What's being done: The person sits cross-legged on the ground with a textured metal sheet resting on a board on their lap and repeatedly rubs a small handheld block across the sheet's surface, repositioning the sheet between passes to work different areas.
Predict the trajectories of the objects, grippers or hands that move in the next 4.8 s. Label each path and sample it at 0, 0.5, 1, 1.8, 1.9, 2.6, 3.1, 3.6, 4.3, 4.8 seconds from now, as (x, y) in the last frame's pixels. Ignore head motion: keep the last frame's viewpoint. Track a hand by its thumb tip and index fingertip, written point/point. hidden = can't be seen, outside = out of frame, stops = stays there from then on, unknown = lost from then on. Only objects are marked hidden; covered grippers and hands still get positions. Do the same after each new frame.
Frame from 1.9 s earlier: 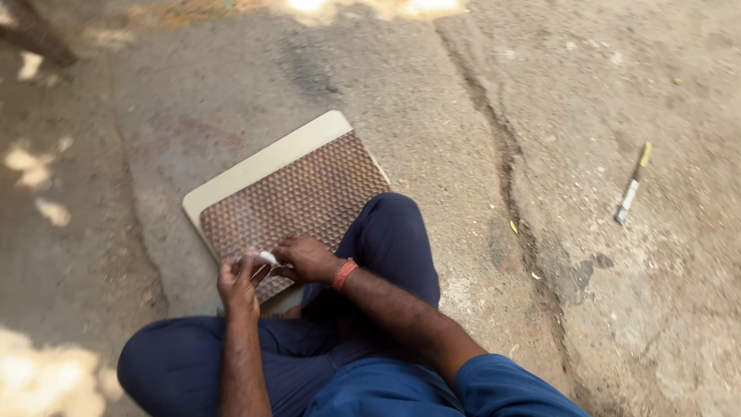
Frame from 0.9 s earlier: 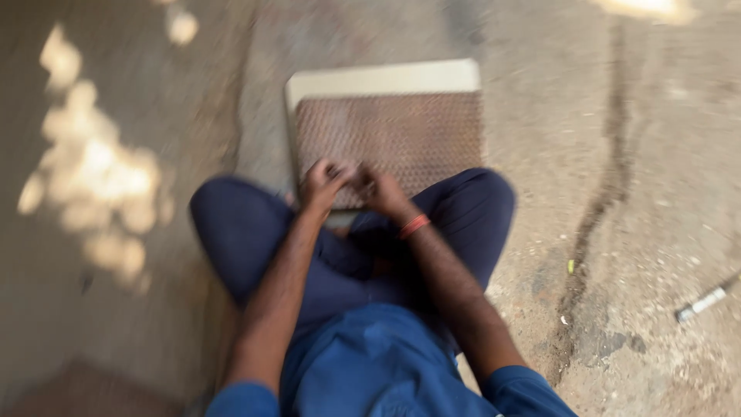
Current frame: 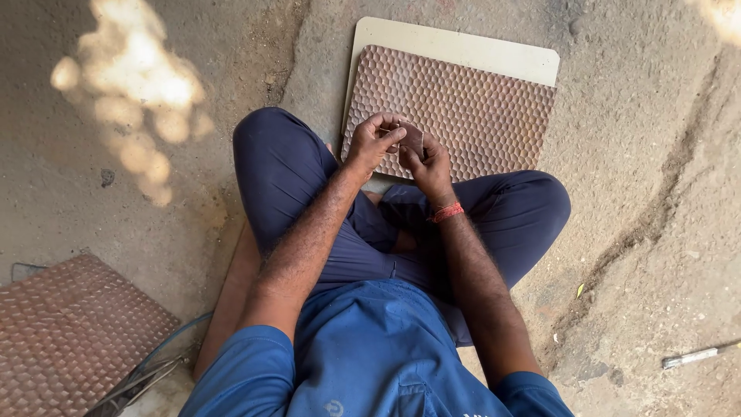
small folded piece of brown sandpaper: (411, 139) (412, 146) (422, 138) (404, 138) (402, 138) (396, 139) (397, 141) stops
left hand: (403, 131)/(403, 121) (399, 132)/(399, 125) (377, 93)/(373, 95) (384, 158)/(389, 119) (381, 162)/(390, 123) (379, 156)/(379, 128) (381, 156)/(383, 131) (382, 160)/(384, 133) (380, 167)/(382, 131) (379, 175)/(384, 136)
right hand: (402, 149)/(403, 140) (406, 146)/(402, 140) (417, 138)/(414, 132) (400, 142)/(402, 133) (401, 143)/(402, 133) (393, 148)/(397, 130) (398, 149)/(400, 132) stops

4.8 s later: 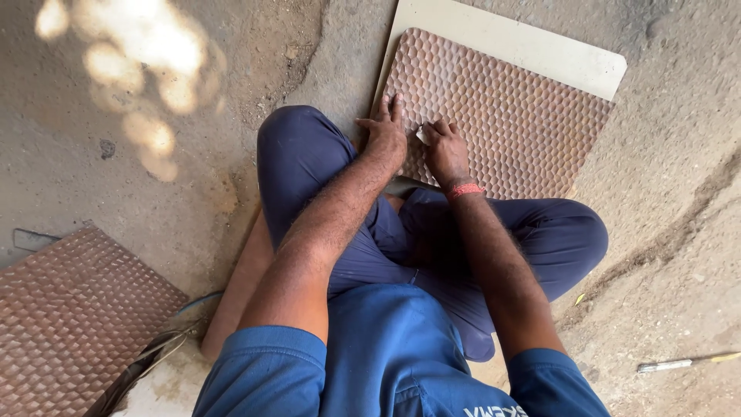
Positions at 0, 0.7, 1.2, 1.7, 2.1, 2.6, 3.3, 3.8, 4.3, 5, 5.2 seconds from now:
small folded piece of brown sandpaper: (423, 134) (424, 129) (422, 130) (422, 129) (423, 132) (423, 123) (428, 119) (425, 122) (426, 122) stops
right hand: (421, 143)/(423, 125) (424, 138)/(422, 121) (418, 136)/(423, 125) (421, 134)/(421, 121) (430, 136)/(426, 128) (427, 129)/(427, 117) (427, 129)/(429, 113) (425, 131)/(427, 115) (423, 131)/(427, 118) (425, 129)/(428, 115) (426, 127)/(430, 111)

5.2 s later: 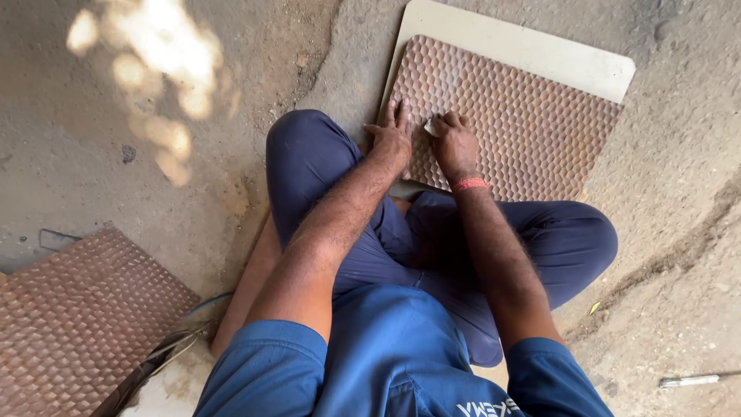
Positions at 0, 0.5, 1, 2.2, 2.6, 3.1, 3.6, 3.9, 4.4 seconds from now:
small folded piece of brown sandpaper: (431, 126) (433, 124) (427, 125) (421, 123) (420, 123) (440, 128) (419, 131) stops
left hand: (404, 180)/(411, 120) (404, 177)/(411, 116) (408, 150)/(414, 110) (402, 160)/(407, 126) (398, 163)/(408, 122) (406, 173)/(413, 106) (397, 179)/(407, 129) (398, 175)/(407, 134) (397, 186)/(406, 137)
right hand: (430, 137)/(434, 121) (430, 135)/(433, 122) (426, 134)/(428, 120) (422, 129)/(423, 123) (419, 127)/(424, 122) (440, 127)/(439, 120) (419, 138)/(421, 125) stops

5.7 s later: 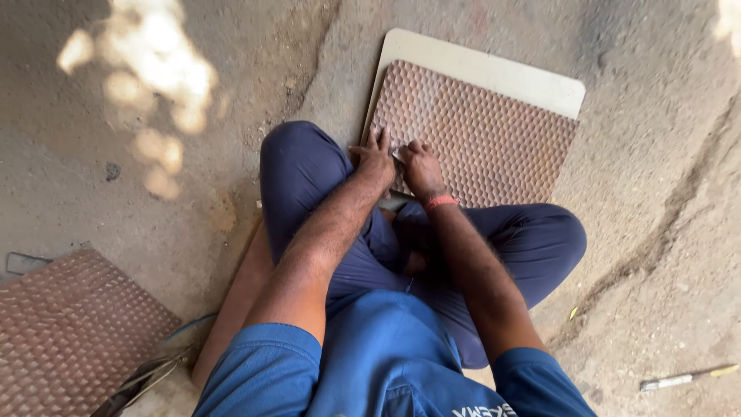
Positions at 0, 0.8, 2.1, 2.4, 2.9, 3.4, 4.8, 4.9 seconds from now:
small folded piece of brown sandpaper: (398, 155) (445, 158) (390, 142) (400, 126) (407, 127) (406, 127) (386, 117) (386, 118)
left hand: (383, 201)/(388, 158) (392, 154)/(392, 139) (394, 132)/(386, 129) (399, 131)/(394, 124) (394, 127)/(396, 126) (401, 132)/(398, 123) (380, 129)/(375, 118) (382, 129)/(375, 118)
right hand: (400, 161)/(400, 153) (440, 158)/(440, 150) (434, 159)/(449, 145) (417, 170)/(446, 149) (408, 173)/(446, 143) (414, 169)/(450, 148) (398, 158)/(433, 138) (396, 163)/(429, 141)

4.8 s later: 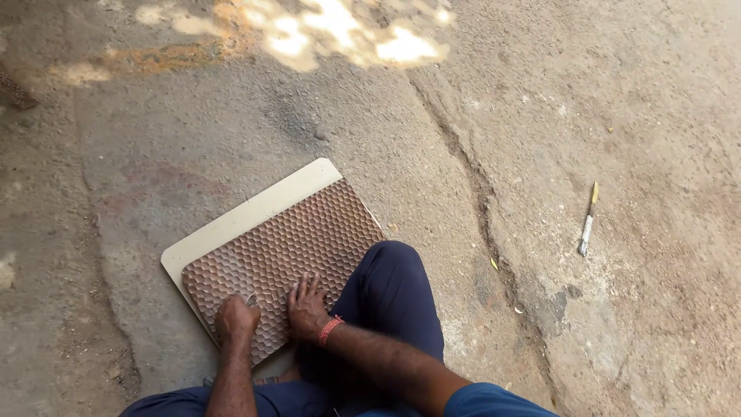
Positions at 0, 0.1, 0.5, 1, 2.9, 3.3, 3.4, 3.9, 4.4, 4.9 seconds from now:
small folded piece of brown sandpaper: (251, 301) (252, 302) (254, 300) (250, 291) hidden hidden hidden (252, 284) (256, 296) (257, 298)
right hand: (285, 323)/(295, 281) (288, 327)/(296, 285) (290, 270)/(315, 223) (499, 176)/(569, 162) (439, 209)/(478, 191) (632, 246)/(694, 245) (631, 243)/(692, 241) (483, 181)/(529, 152) (304, 315)/(301, 292) (299, 321)/(300, 296)

